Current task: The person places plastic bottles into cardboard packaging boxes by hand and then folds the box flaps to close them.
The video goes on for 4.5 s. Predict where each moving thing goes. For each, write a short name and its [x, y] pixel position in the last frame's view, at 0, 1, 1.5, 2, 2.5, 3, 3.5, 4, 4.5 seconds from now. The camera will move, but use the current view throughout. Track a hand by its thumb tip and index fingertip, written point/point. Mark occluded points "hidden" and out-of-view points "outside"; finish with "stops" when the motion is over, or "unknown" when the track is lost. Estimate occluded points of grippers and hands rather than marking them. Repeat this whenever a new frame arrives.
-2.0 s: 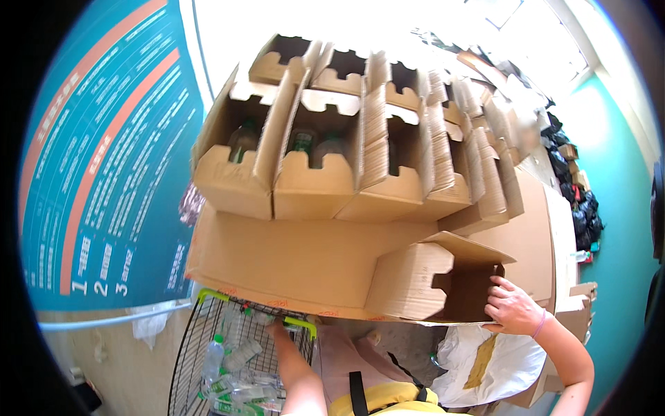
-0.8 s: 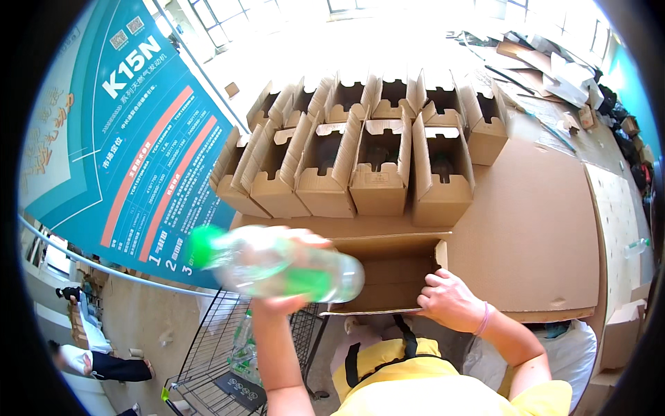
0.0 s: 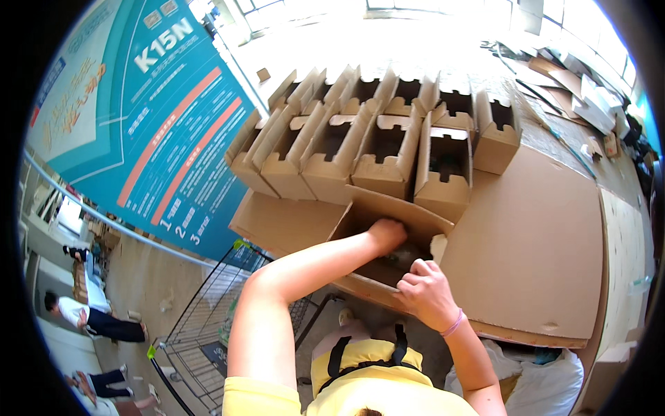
clear plastic bottle with green cap: hidden [273, 347] [277, 344] [231, 288] [391, 214] [388, 266] [389, 267] [387, 249] hidden
left hand: [389, 246]/[391, 244] [276, 344]/[278, 354] [274, 339]/[280, 348] [233, 300]/[239, 288] [392, 247]/[392, 201] [365, 284]/[382, 267] [388, 267]/[390, 263] [344, 258]/[348, 228] [356, 247]/[379, 215]
right hand: [397, 294]/[405, 294] [439, 287]/[446, 278] [439, 290]/[445, 282] [422, 295]/[427, 288] [412, 294]/[419, 291] [403, 294]/[409, 294] [404, 295]/[412, 294] [414, 285]/[429, 266] [427, 274]/[451, 264]

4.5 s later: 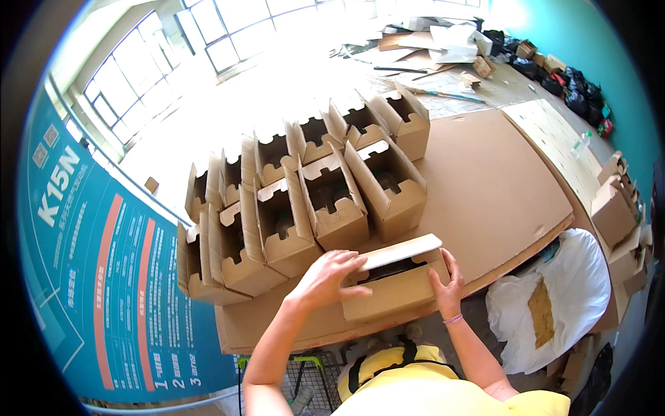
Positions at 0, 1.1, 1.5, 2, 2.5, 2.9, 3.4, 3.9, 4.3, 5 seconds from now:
brown cardboard box: [395, 279] [455, 222] [439, 185] [433, 173] [433, 175] [436, 167] [436, 161] stops
brown cardboard box: [615, 212] [615, 212] [615, 212] [615, 212] [612, 221] [611, 217] [536, 193] [360, 299] [355, 300] [364, 308]
left hand: [366, 294]/[365, 255] [476, 268]/[460, 232] [475, 213]/[456, 188] [448, 187]/[428, 169] [447, 186]/[425, 169] [454, 184]/[435, 166] [462, 226]/[454, 213] [279, 390]/[278, 388] [298, 402]/[283, 400] [306, 404]/[292, 398]
right hand: [431, 271]/[443, 249] [480, 186]/[472, 182] [444, 167]/[436, 167] [582, 184]/[589, 176] [599, 212]/[606, 213] [602, 208]/[605, 208] [569, 241]/[567, 228] [440, 287]/[426, 282] [455, 299]/[418, 275] [440, 322]/[412, 309]

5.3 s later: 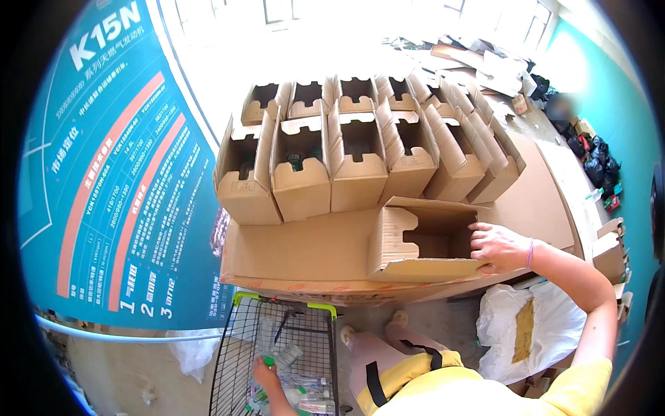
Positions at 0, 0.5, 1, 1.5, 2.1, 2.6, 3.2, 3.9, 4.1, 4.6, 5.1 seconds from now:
brown cardboard box: [428, 241] [442, 253] [456, 243] [454, 235] [426, 233] [428, 234] [427, 234] [462, 225] [458, 221] [458, 221] [460, 215]
clear plastic bottle with green cap: [260, 374] [277, 346] [446, 249] hidden hidden hidden hidden hidden hidden [442, 222] [442, 222]
clear plastic bottle with green cap: [283, 359] [283, 359] [283, 359] [283, 359] [283, 359] [292, 362] [296, 345] [468, 189] [446, 237] [416, 267] hidden
left hand: [274, 365]/[262, 358] [251, 378]/[236, 353] [444, 261]/[442, 248] [427, 245]/[422, 240] [259, 327]/[249, 322] [300, 363]/[292, 354] [310, 348]/[290, 343] [469, 220]/[451, 174] [432, 257]/[437, 227] [425, 270]/[420, 267] [446, 232]/[433, 213]
right hand: [481, 271]/[480, 258] [478, 279]/[479, 271] [473, 279]/[475, 273] [469, 272]/[475, 267] [476, 247]/[484, 239] [486, 251]/[497, 242] [480, 254]/[490, 246] [472, 256]/[478, 248] [470, 256]/[478, 250] [466, 259]/[473, 253] [473, 256]/[484, 223]

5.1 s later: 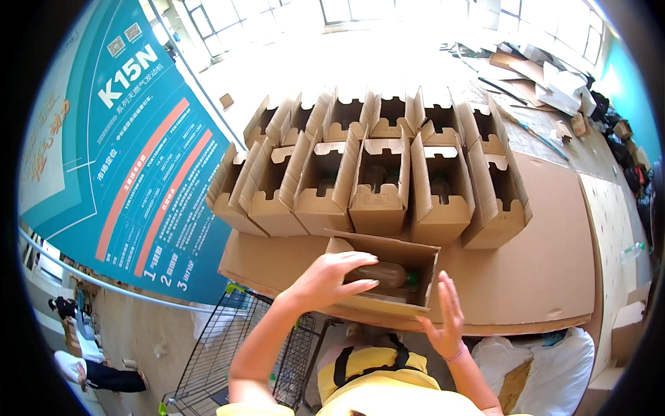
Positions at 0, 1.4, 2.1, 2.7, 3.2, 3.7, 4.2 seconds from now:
brown cardboard box: [379, 276] [392, 285] [530, 255] [530, 202] [494, 154] [522, 152] [522, 152]
brown cardboard box: hidden hidden hidden hidden hidden [611, 370] [529, 294]
left hand: [372, 286]/[371, 262] [334, 311]/[377, 284] [529, 308]/[532, 266] [527, 223]/[517, 194] [502, 162]/[485, 139] [533, 210]/[533, 187] [490, 334]/[478, 299]
right hand: [415, 316]/[432, 284] [436, 298]/[445, 287] [548, 223]/[543, 218] [557, 247]/[547, 233] unknown

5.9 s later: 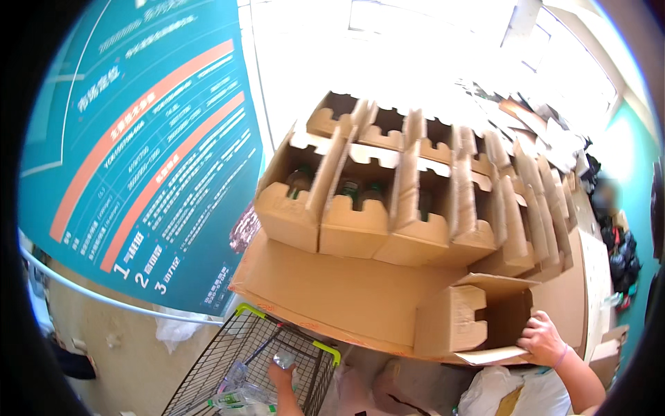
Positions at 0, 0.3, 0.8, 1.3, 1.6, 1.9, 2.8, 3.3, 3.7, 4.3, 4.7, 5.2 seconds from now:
brown cardboard box: [478, 317] [491, 318] [502, 323] [496, 322] [486, 321] [470, 313] [485, 302] [482, 310] [493, 315] [499, 319] [493, 319] [485, 319]
clear plastic bottle with green cap: [283, 361] [271, 357] [506, 322] [441, 318] [488, 316] stops
clear plastic bottle with green cap: hidden hidden hidden hidden hidden hidden [269, 407] [242, 377] [506, 316] [448, 328] [459, 333] hidden
left hand: [296, 364]/[275, 357] [276, 362]/[242, 348] [496, 342]/[507, 305] [446, 319]/[446, 312] [484, 318]/[484, 288] [232, 380]/[224, 376] [254, 400]/[264, 402] [247, 393]/[241, 363] [523, 352]/[506, 281] [437, 346]/[442, 333] [456, 338]/[454, 333] [445, 338]/[443, 326]
right hand: [520, 357]/[524, 348] [517, 352]/[517, 343] [509, 356]/[511, 350] [507, 353]/[506, 348] [521, 343]/[518, 339] [526, 333]/[523, 329] [539, 329]/[534, 322] [527, 343]/[524, 335] [514, 347]/[511, 340] [507, 351]/[506, 348] [511, 349]/[512, 342] [503, 328]/[512, 315]

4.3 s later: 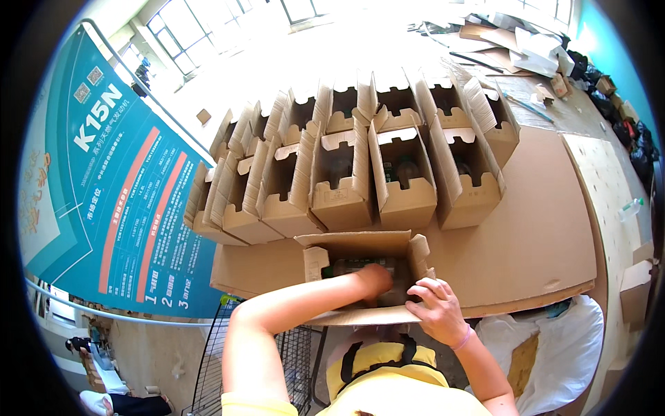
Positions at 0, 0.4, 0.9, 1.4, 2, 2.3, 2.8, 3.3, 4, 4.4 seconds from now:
brown cardboard box: [364, 276] [362, 275] [360, 275] [367, 272] [399, 287] [470, 274] [506, 206] [501, 192] stops
left hand: [367, 305]/[374, 291] [378, 295]/[379, 291] [326, 297]/[320, 285] [325, 301]/[346, 261] [351, 323]/[380, 287] [443, 323]/[460, 280] [505, 253]/[515, 223] [490, 214]/[501, 185] [499, 217]/[502, 190] [492, 218]/[502, 188]
right hand: [416, 310]/[412, 307] [420, 307]/[414, 300] [411, 283]/[422, 266] [415, 272]/[427, 267] [456, 282]/[452, 278] [515, 273]/[520, 262] [523, 222]/[516, 210] [580, 264]/[583, 257] [635, 286]/[639, 286] [635, 300]/[634, 305]

